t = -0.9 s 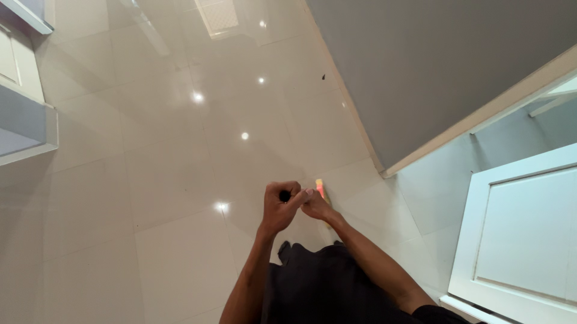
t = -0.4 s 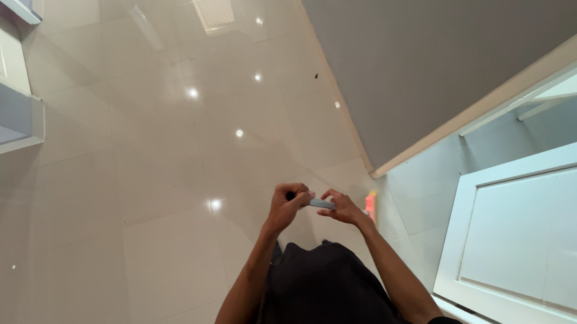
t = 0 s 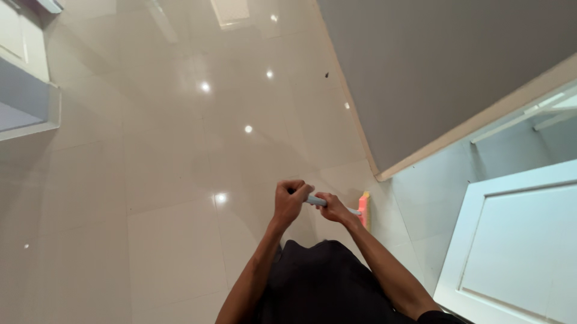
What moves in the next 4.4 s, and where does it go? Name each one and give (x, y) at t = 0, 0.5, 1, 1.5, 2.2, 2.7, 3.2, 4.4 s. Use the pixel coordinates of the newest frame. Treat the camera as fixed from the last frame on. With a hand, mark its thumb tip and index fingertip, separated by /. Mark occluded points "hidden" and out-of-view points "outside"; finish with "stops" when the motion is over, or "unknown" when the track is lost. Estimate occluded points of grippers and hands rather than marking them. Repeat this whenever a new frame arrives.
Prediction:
broom with pink head and grey handle: (359, 213) (332, 194) (377, 210) (306, 186) (358, 204) (298, 189) (350, 201) (310, 204)
left hand: (311, 185)/(298, 200) (315, 194)/(292, 210) (322, 202)/(309, 214) (300, 185)/(288, 207) (295, 197)/(284, 209) (278, 194)/(258, 209) (279, 193)/(267, 202) (238, 189)/(229, 195)
right hand: (322, 204)/(315, 203) (308, 203)/(306, 201) (336, 212)/(328, 209) (289, 201)/(292, 203) (319, 206)/(317, 206) (276, 203)/(281, 203) (307, 200)/(305, 199) (282, 204)/(279, 206)

